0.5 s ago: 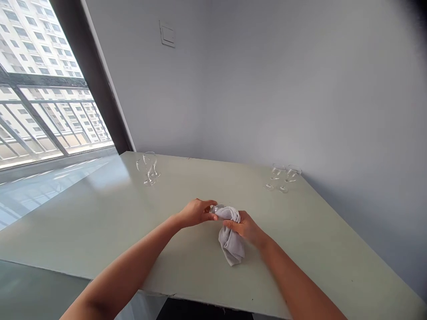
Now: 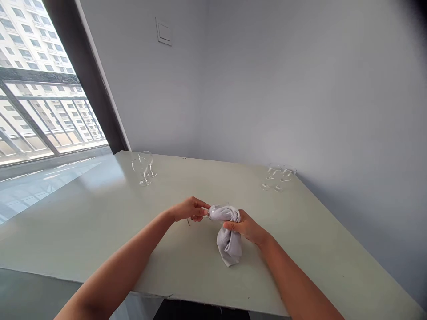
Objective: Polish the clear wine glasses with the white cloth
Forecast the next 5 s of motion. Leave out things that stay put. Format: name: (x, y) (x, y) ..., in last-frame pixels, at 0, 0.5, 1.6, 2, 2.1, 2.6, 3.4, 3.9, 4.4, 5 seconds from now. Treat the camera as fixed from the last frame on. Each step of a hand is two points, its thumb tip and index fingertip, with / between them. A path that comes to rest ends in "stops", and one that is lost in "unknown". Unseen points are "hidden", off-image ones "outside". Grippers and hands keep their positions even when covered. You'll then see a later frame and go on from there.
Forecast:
white cloth: (228, 235) (225, 232) (231, 218) (210, 231) (217, 226) (217, 245) (209, 230) (217, 222) (206, 246) (203, 247)
clear wine glass: (212, 212) (212, 212) (217, 207) (226, 201) (230, 199) (209, 202) (204, 200) (199, 195) (189, 189) (215, 186)
left hand: (209, 212)/(212, 212) (207, 216)/(208, 210) (216, 212)/(215, 206) (221, 214)/(224, 204) (222, 216)/(224, 205) (218, 212)/(219, 206) (212, 202)/(210, 205) (210, 199)/(206, 195) (205, 195)/(198, 191) (212, 204)/(206, 189)
right hand: (225, 226)/(223, 223) (221, 223)/(217, 223) (240, 197)/(226, 200) (221, 209)/(216, 203) (225, 207)/(220, 205) (217, 220)/(212, 223) (217, 228)/(207, 227) (219, 214)/(216, 212) (210, 228)/(211, 226) (217, 195)/(218, 200)

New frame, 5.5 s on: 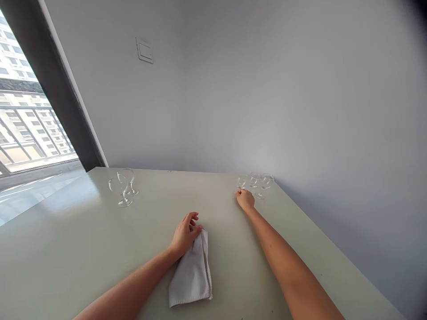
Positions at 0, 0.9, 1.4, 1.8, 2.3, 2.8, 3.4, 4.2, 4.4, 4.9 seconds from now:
white cloth: (191, 270) (191, 270) (190, 271) (191, 262) (207, 240) (228, 216) (204, 257) (207, 253) (202, 267) (202, 252)
clear wine glass: (117, 190) (117, 190) (117, 190) (118, 191) (130, 188) (193, 203) (199, 225) (200, 227) (189, 246) (195, 231)
left hand: (200, 226)/(199, 217) (197, 222)/(196, 215) (141, 199)/(134, 203) (132, 192)/(113, 193) (144, 191)/(135, 190) (191, 211)/(188, 203) (196, 223)/(201, 213) (196, 231)/(194, 225) (189, 250)/(175, 259) (188, 236)/(189, 234)
right hand: (238, 192)/(238, 196) (237, 193)/(239, 195) (193, 246)/(199, 247) (198, 236)/(197, 235) (215, 221)/(213, 221) (229, 213)/(229, 210) (202, 242)/(200, 241) (210, 232)/(207, 234) (204, 264)/(210, 264) (203, 248)/(206, 255)

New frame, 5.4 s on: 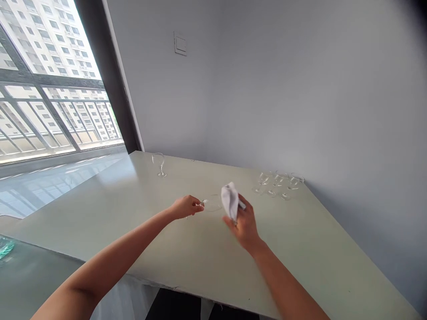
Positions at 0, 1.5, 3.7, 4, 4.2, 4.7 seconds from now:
white cloth: (230, 201) (230, 228) (209, 226) (215, 228) stops
clear wine glass: (210, 204) (224, 198) (193, 185) (207, 192) (218, 188) (248, 179)
left hand: (204, 208)/(199, 213) (229, 208)/(230, 200) (206, 189)/(195, 181) unknown
right hand: (227, 217)/(225, 209) (227, 214)/(217, 212) (217, 230)/(214, 212) (213, 201)/(213, 202) (218, 197)/(218, 198) (243, 187)/(243, 191)

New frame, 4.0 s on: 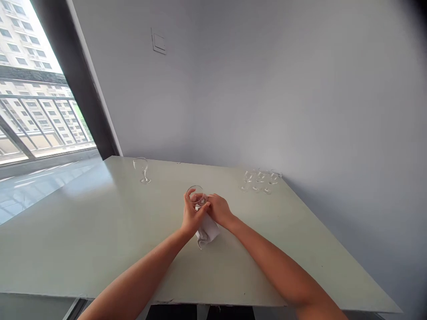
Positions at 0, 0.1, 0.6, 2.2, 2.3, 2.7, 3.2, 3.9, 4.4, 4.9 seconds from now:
white cloth: (207, 231) (207, 231) (207, 231) (213, 217) (214, 215) (226, 218) (227, 208) (213, 231) (226, 244) (225, 235)
clear wine glass: (197, 196) (208, 190) (235, 178) stops
clear wine glass: (142, 170) (142, 170) (142, 170) (150, 175) (156, 176) (190, 188) (200, 197) (210, 207) (209, 224) (211, 214)
right hand: (204, 204)/(203, 205) (208, 199)/(208, 200) (231, 186)/(230, 191) (222, 211)/(222, 204) (223, 212)/(222, 200) (230, 201)/(230, 200) (231, 205)/(230, 194) (213, 214)/(211, 214) (222, 233)/(223, 233) (220, 226)/(217, 222)

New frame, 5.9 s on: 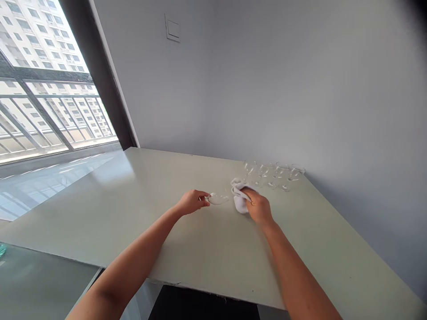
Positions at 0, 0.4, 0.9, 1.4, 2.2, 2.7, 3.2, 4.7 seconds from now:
white cloth: (241, 196) (221, 196) (224, 203) (223, 207) (217, 225) (221, 202) (210, 212) (221, 231)
clear wine glass: (218, 198) (215, 201) (220, 200) (229, 190) (212, 196) (205, 196) hidden (197, 187)
left hand: (209, 203)/(210, 199) (211, 207)/(210, 209) (213, 200)/(216, 189) (216, 207)/(220, 187) (218, 201)/(221, 196) (213, 194)/(214, 196) unknown
right hand: (245, 198)/(237, 191) (220, 206)/(214, 205) (235, 193)/(230, 193) (226, 199)/(221, 195) (219, 207)/(217, 211) (220, 208)/(219, 209) (217, 220)/(209, 223) (217, 211)/(220, 219)

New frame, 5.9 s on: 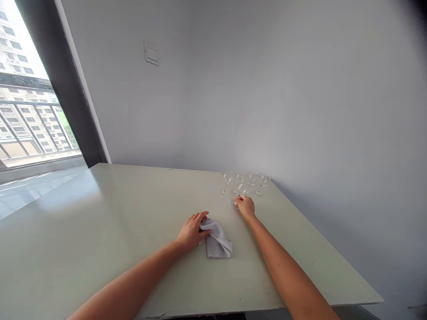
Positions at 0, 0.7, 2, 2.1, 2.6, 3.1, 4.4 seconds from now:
white cloth: (216, 240) (216, 240) (218, 232) (216, 235) (207, 230) (196, 232) (78, 198)
clear wine glass: (241, 191) (217, 184) stops
left hand: (208, 232)/(209, 214) (208, 234)/(210, 215) (202, 214)/(201, 217) (200, 215)/(198, 221) (188, 211)/(192, 209) (206, 250)/(206, 225) (100, 200)/(89, 196)
right hand: (236, 198)/(235, 203) (213, 190)/(213, 195) (235, 221)/(231, 223) (233, 227)/(231, 229) (227, 234)/(223, 230) (215, 226)/(211, 226) (220, 228)/(219, 231)

